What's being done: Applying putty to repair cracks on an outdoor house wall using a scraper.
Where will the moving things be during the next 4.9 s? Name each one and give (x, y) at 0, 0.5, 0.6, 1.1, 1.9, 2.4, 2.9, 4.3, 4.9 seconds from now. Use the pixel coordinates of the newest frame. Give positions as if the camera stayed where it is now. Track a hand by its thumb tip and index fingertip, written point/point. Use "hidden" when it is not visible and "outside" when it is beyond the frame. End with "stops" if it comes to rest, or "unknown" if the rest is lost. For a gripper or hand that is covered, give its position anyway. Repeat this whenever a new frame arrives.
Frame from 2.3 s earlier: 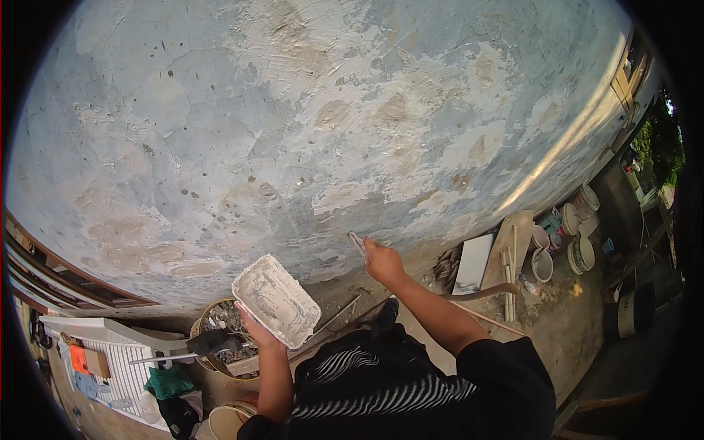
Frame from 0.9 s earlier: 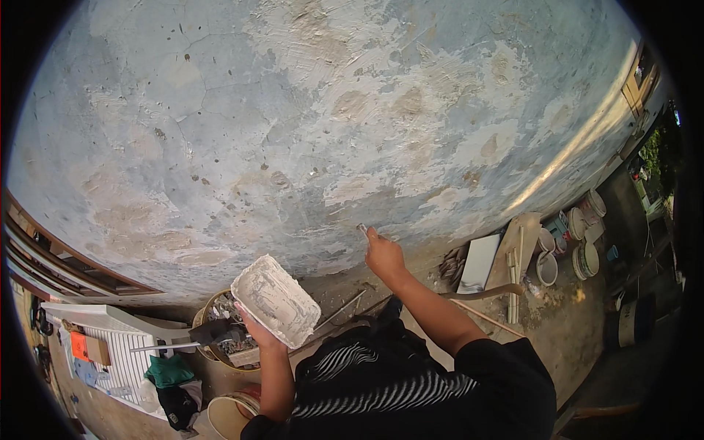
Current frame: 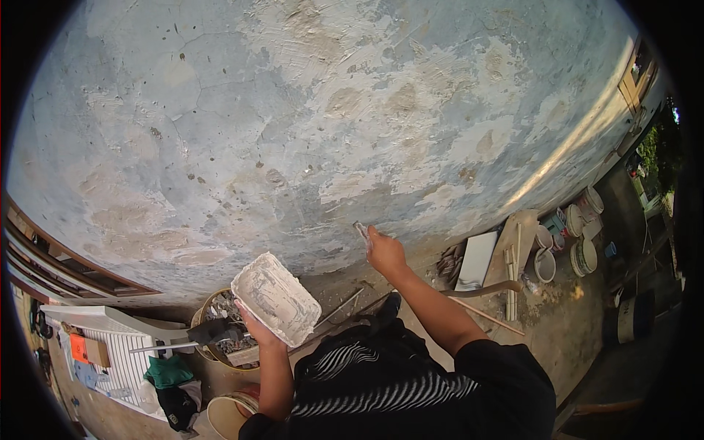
white rectangular putty tub: (275, 299) (281, 300) (282, 299) (284, 295) (289, 286) (265, 271) (269, 265) (273, 296) (274, 294)
red putty scraper: (363, 234) (364, 241) (365, 240) (365, 240) (352, 255) (331, 274) (326, 279) (374, 242) (381, 222)
right hand: (372, 244)/(374, 234) (372, 247)/(374, 233) (374, 244)/(377, 228) (375, 243)/(377, 226) (366, 259)/(365, 244) (347, 285)/(342, 266) (340, 288)/(332, 273) (380, 241)/(372, 238) (391, 225)/(383, 221)

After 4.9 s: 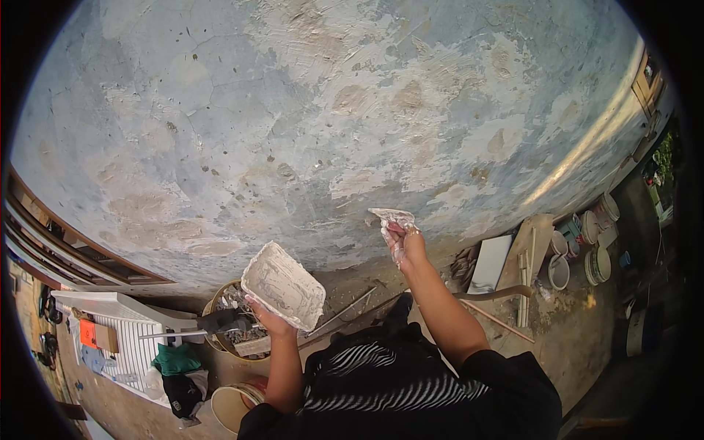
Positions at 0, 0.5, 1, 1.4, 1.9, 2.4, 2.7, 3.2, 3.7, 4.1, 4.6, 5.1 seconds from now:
red putty scraper: (393, 220) (388, 233) (380, 227) (396, 236) (391, 224) (386, 236) (396, 223) (381, 235) (382, 233) (382, 239) (394, 233) (391, 229)
right hand: (402, 223)/(394, 219) (391, 237)/(386, 231) (382, 222)/(379, 218) (400, 237)/(393, 234) (395, 221)/(390, 219) (389, 237)/(383, 233) (399, 231)/(393, 227) (381, 242)/(379, 239) (384, 244)/(382, 241) (384, 247)/(380, 244) (396, 237)/(391, 233) (394, 237)/(390, 232)

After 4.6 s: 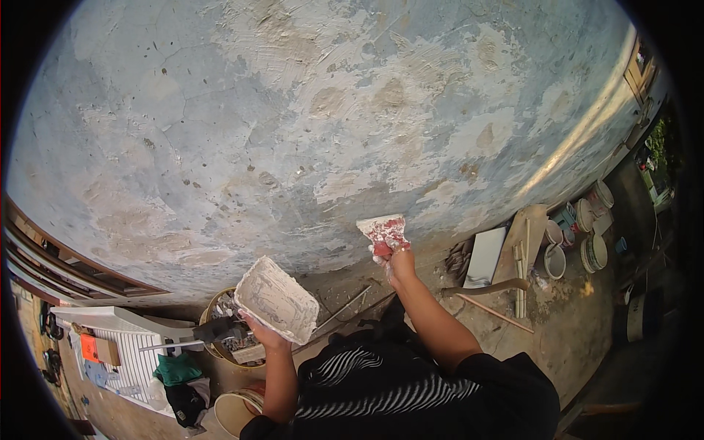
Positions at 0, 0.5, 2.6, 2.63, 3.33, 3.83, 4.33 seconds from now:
white rectangular putty tub: (276, 300) (272, 301) (264, 309) (265, 308) (257, 322) (260, 334) (251, 346)
red putty scraper: (384, 233) (381, 229) (337, 249) (334, 251) (308, 291) (305, 309) (300, 320)
left hand: (237, 311)/(252, 284) (235, 311)/(248, 285) (224, 322)/(238, 292) (224, 321)/(238, 291) (224, 346)/(233, 298) (242, 374)/(236, 320) (237, 393)/(227, 337)
right hand: (386, 238)/(382, 234) (385, 237)/(380, 232) (348, 262)/(348, 253) (348, 266)/(347, 256) (323, 306)/(317, 300) (325, 320)/(316, 311) (319, 329)/(307, 320)

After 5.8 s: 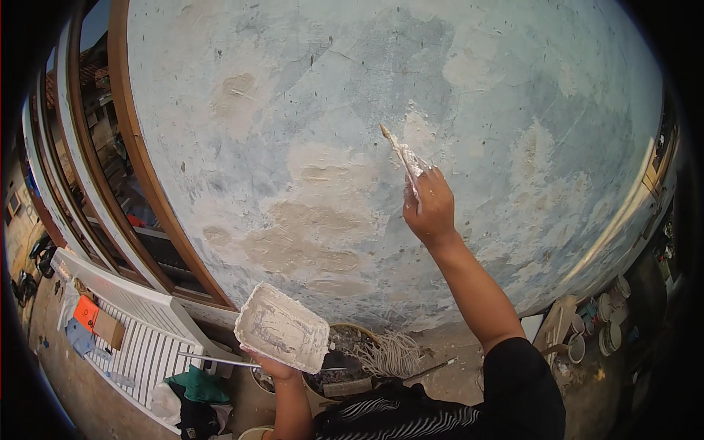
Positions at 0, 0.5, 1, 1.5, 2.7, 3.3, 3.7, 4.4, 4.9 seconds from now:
white rectangular putty tub: (282, 328) (283, 322) (281, 323) (280, 327) (272, 341) (278, 339) (282, 338) (299, 340) (293, 351)
red putty scraper: (405, 161) (348, 166) (340, 173) (359, 158) (355, 202) (363, 214) (361, 197) (335, 330) (346, 336)
left hand: (238, 348)/(252, 311) (240, 340)/(255, 306) (241, 342)/(253, 309) (240, 346)/(253, 311) (231, 359)/(243, 322) unknown
right hand: (415, 181)/(415, 174) (369, 192)/(365, 187) (363, 207)/(357, 192) (387, 184)/(382, 179) (380, 218)/(377, 216) (384, 229)/(381, 227) (382, 214)/(380, 201) (347, 339)/(347, 331) (355, 348)/(354, 336)

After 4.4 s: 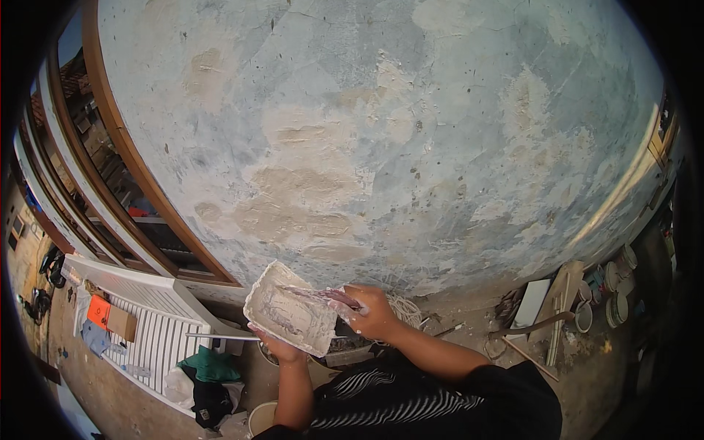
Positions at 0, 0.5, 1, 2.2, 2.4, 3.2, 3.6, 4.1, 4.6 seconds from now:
white rectangular putty tub: (290, 309) (285, 321) (274, 330) (383, 332) (417, 335) (492, 328) (502, 323) (468, 339) (462, 347)
red putty scraper: (324, 297) (335, 303) (314, 324) (421, 335) (449, 340) (522, 327) (522, 335) (502, 344) (502, 343)
left hand: (248, 325)/(265, 290) (246, 343)/(262, 306) (235, 350)/(248, 310) (349, 336)/(368, 311) (386, 339)/(403, 314) (475, 326)/(480, 309) (487, 323)/(492, 306) (448, 343)/(453, 322) (440, 348)/(446, 328)
right hand: (337, 307)/(337, 298) (345, 316)/(343, 303) (325, 336)/(326, 323) (432, 346)/(430, 344) (461, 349)/(455, 342) (527, 338)/(525, 332) (522, 341)/(522, 328) (503, 348)/(499, 339) (507, 346)/(504, 340)

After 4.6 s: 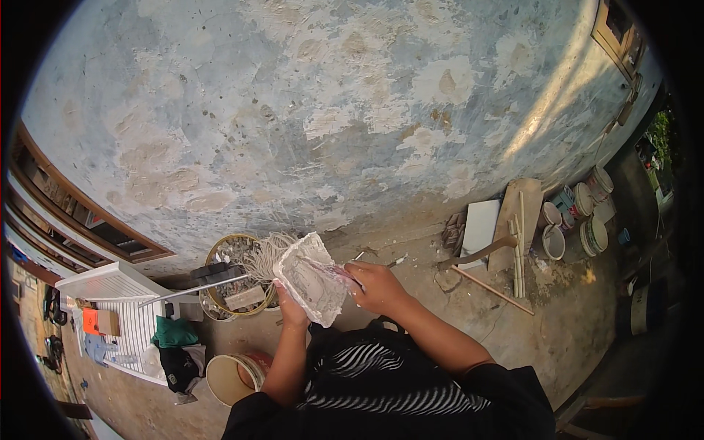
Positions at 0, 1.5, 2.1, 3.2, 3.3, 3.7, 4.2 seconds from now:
white rectangular putty tub: (310, 279) (271, 289) (273, 285) (290, 276) (290, 275) (284, 271) (309, 255)
red putty scraper: (340, 276) (302, 280) (326, 265) (326, 275) (327, 276) (348, 257) (349, 265)
left hand: (271, 279)/(292, 258) (244, 314)/(254, 281) (245, 319)/(247, 279) (265, 308)/(272, 266) (262, 304)/(274, 264) (241, 290)/(254, 255) (281, 284)/(292, 243)
right hand: (348, 280)/(346, 272) (317, 287)/(313, 282) (340, 276)/(335, 265) (339, 285)/(332, 276) (341, 282)/(336, 275) (359, 266)/(355, 262) (354, 270)/(347, 259)

